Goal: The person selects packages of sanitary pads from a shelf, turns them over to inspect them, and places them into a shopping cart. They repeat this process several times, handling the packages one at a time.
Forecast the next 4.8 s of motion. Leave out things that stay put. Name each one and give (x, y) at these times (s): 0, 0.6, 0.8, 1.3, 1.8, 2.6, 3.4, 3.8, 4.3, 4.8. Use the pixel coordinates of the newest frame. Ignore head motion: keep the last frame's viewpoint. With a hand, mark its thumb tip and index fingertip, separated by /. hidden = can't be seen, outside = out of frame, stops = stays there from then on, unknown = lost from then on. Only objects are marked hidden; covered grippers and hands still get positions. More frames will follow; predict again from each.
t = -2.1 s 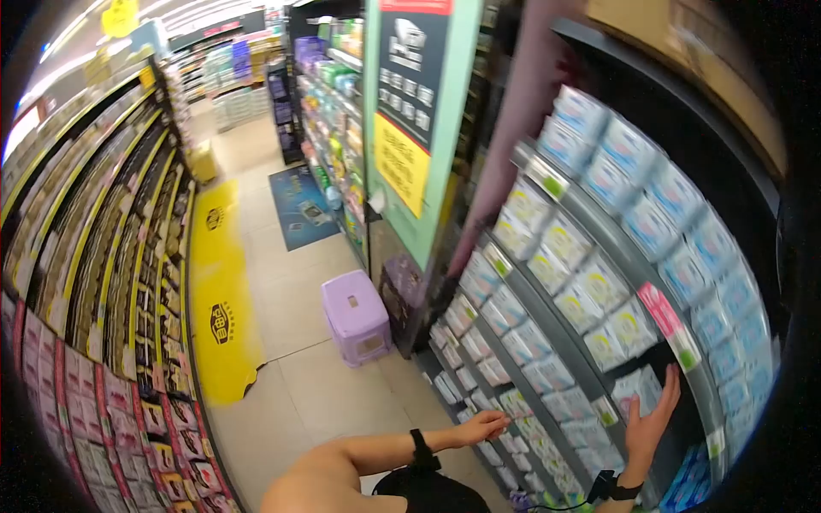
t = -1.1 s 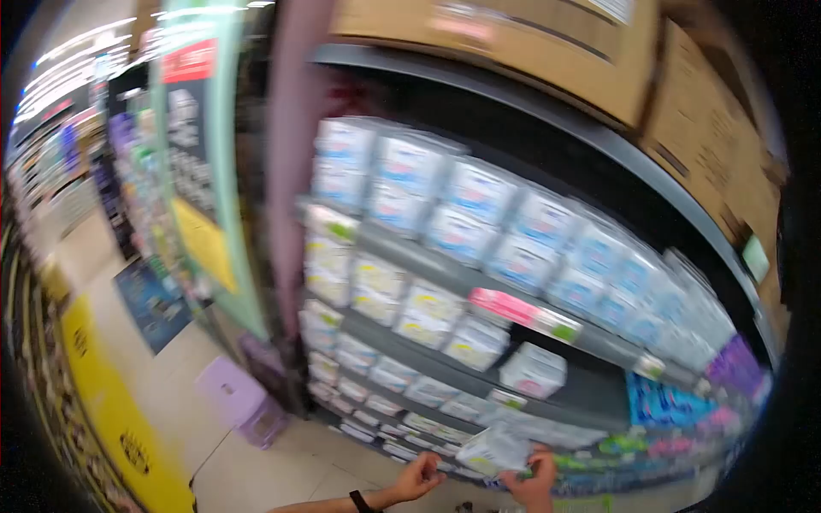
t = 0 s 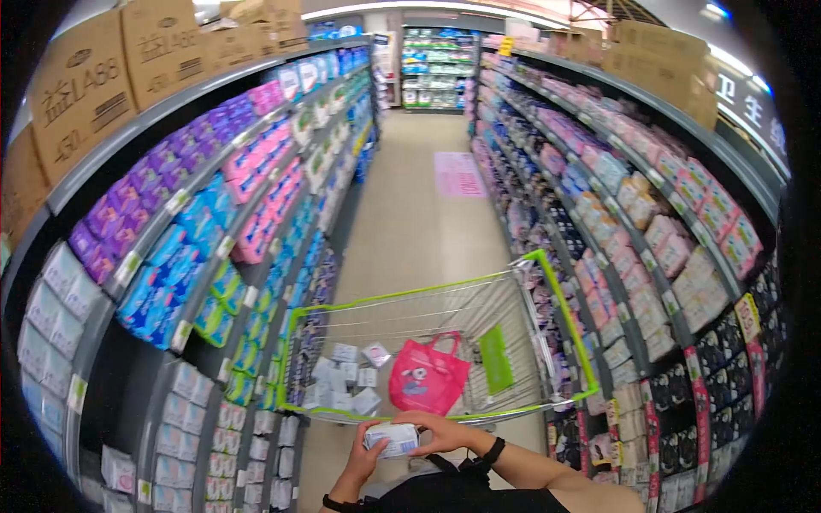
white and yellow sanitary pad pack: (391, 440) (416, 413) (404, 405) (321, 357) (377, 371) (391, 382) (387, 385) (371, 387) (332, 379) (341, 371)
left hand: (390, 441)/(376, 421) (400, 417)/(392, 401) (387, 410)/(381, 395) (294, 353)/(292, 341) (240, 321)/(254, 303) (196, 349)/(229, 311) (308, 334)/(306, 312) (317, 380)/(321, 351) (312, 376)/(317, 352) (334, 380)/(331, 365)
right hand: (412, 453)/(396, 419) (430, 421)/(429, 404) (419, 412)/(420, 386) (336, 369)/(341, 342) (377, 380)/(395, 362) (390, 391)/(406, 371) (387, 391)/(402, 374) (397, 368)/(378, 370) (358, 374)/(354, 372) (344, 366)/(355, 356)

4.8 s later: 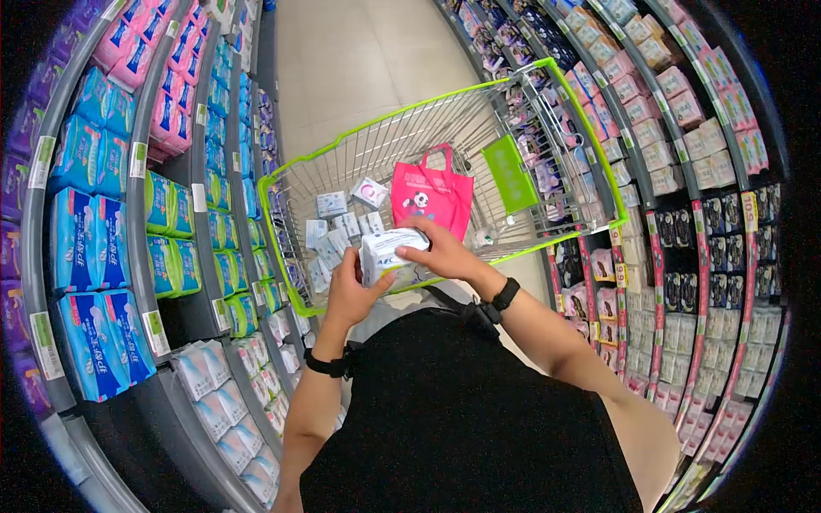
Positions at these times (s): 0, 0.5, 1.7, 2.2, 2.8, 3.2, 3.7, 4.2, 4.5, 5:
white and yellow sanitary pad pack: (393, 255) (433, 254) hidden hidden hidden hidden hidden hidden hidden hidden
left hand: (389, 273)/(368, 250) (424, 256)/(409, 250) (443, 415)/(437, 411) (474, 428)/(476, 425) (486, 436)/(484, 434) (425, 475)/(428, 470) outside outside outside outside
right hand: (402, 251)/(401, 227) (446, 234)/(436, 230) (425, 347)/(428, 348) (425, 475)/(410, 473) outside outside outside outside outside outside

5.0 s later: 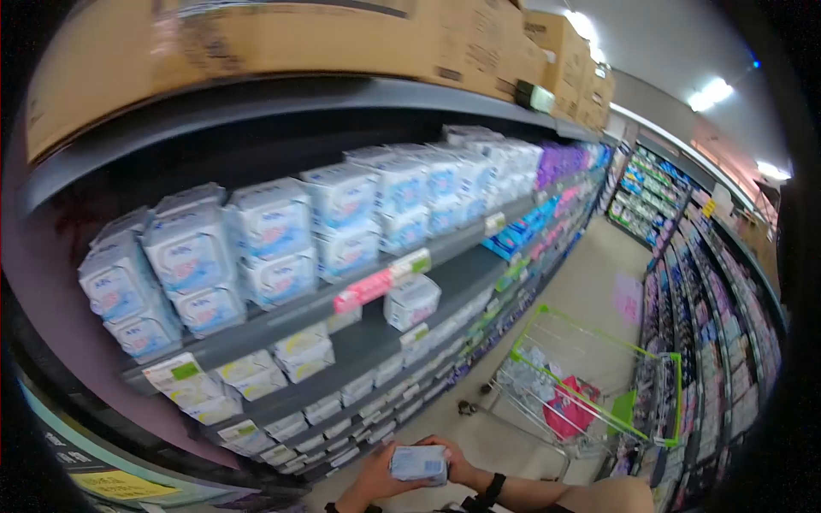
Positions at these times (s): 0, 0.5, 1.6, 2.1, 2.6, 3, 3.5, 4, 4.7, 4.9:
white and yellow sanitary pad pack: (418, 464) (536, 470) (597, 418) (567, 368) (567, 378) (560, 393) (526, 430) stops
green-rimmed shopping cart: (584, 391) (584, 391) (584, 391) (584, 391) (584, 391) (584, 391) (584, 391) (565, 370) (560, 397) (548, 403)
left hand: (425, 484)/(407, 456) (557, 475)/(560, 450) (618, 396)/(626, 372) (577, 345)/(573, 338) (596, 360)/(582, 367) (598, 378)/(590, 382) (581, 398)/(572, 399) (532, 459)/(522, 458) (478, 510)/(474, 509) (485, 497)/(480, 497)
right hand: (445, 446)/(417, 445) (568, 481)/(570, 449) (621, 405)/(604, 410) (601, 354)/(602, 336) (598, 362)/(590, 362) (594, 370)/(582, 374) (556, 398)/(548, 397) (560, 398)/(560, 408) (553, 431)/(555, 443) (543, 446)/(546, 456)

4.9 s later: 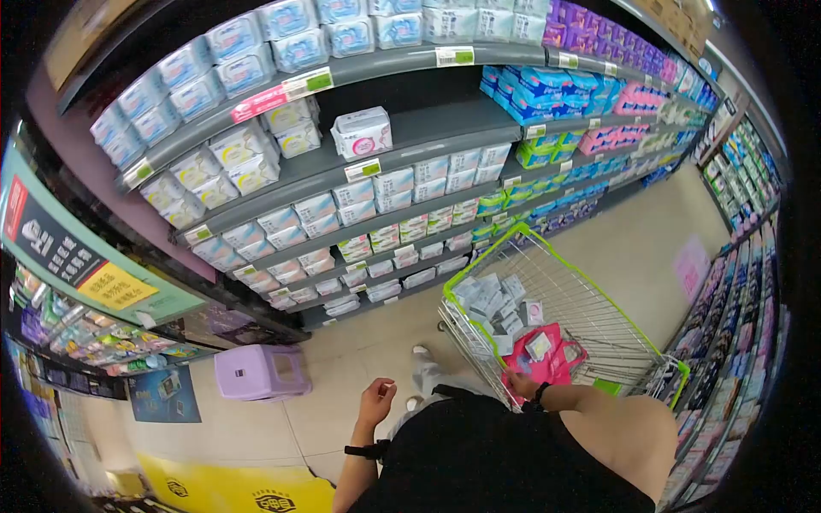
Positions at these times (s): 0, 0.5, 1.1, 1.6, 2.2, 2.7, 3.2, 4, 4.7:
white and yellow sanitary pad pack: (290, 117) hidden hidden hidden (305, 134) (297, 160) (358, 311) (459, 360) (497, 397)
green-rimmed shopping cart: (552, 327) (531, 342) (535, 354) stops
left hand: (394, 386)/(392, 384) (371, 347)/(371, 344) (331, 298)/(328, 299) (288, 349)/(289, 347) (287, 345)/(288, 344) (296, 326)/(297, 329) (235, 186)/(229, 159) (300, 204)/(302, 174) (498, 420)/(509, 392)
right hand: (507, 370)/(509, 385) (476, 385)/(476, 387) (433, 325)/(440, 317) (278, 136)/(279, 113) (299, 128)/(290, 106) (288, 180)/(291, 142) (355, 338)/(373, 297) (465, 376)/(485, 354) (518, 430)/(530, 410)

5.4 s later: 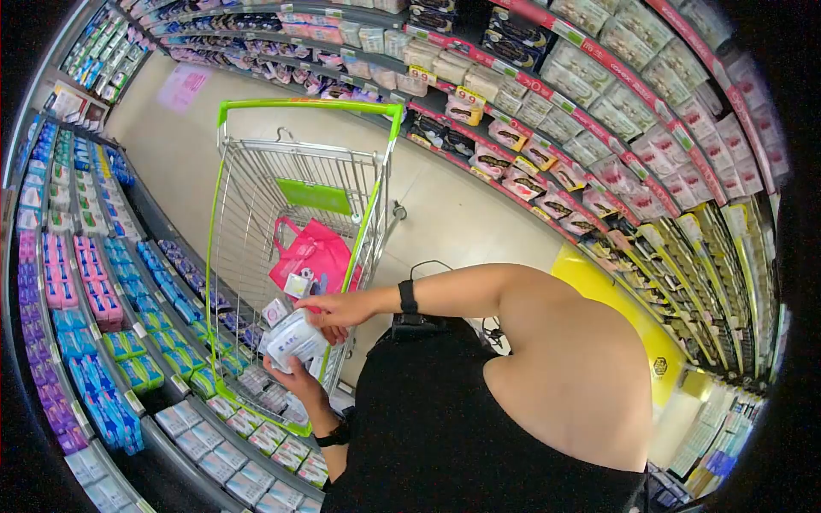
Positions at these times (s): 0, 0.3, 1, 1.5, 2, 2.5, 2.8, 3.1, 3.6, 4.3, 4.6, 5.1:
white and yellow sanitary pad pack: (294, 340) (286, 367) (312, 432) (305, 443) (295, 413) (283, 352) (285, 347) hidden hidden hidden hidden hidden
left hand: (291, 353)/(272, 346) (282, 384)/(265, 374) (301, 446)/(307, 439) (301, 451)/(300, 443) (294, 431)/(306, 428) (329, 438)/(332, 436) (482, 410)/(487, 404) (480, 370)/(478, 366) (425, 469)/(426, 466) (439, 457)/(441, 454) (453, 451)/(455, 449) (399, 469)/(402, 467)
right hand: (310, 324)/(298, 308) (310, 374)/(292, 346) (290, 413)/(307, 420) (303, 443)/(278, 427) (287, 402)/(301, 394) (261, 341)/(276, 349) (271, 330)/(298, 339) (299, 314)/(311, 308) (259, 453)/(262, 449) outside outside outside

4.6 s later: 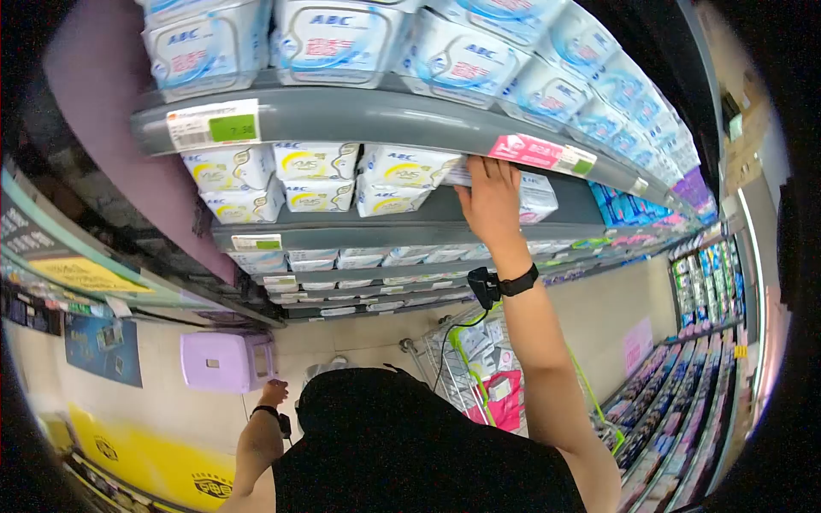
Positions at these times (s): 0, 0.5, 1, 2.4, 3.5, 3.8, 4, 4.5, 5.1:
white and yellow sanitary pad pack: (462, 172) (466, 223) (437, 382) (524, 399) (512, 374) (511, 374) (511, 375) (521, 364) (550, 343)
left hand: (286, 382)/(285, 384) (327, 339)/(322, 338) (421, 374)/(444, 346) (533, 423)/(541, 383) (520, 382)/(511, 360) (519, 391)/(520, 359) (516, 377)/(508, 359) (517, 402)/(516, 381) (530, 450)/(547, 440)
right hand: (464, 189)/(472, 158) (490, 256)/(502, 220) (460, 374)/(451, 371) (548, 401)/(543, 390) (548, 390)/(553, 374) (536, 386)/(534, 373) (547, 392)/(545, 376) (543, 380)/(525, 373) (567, 360)/(554, 346)

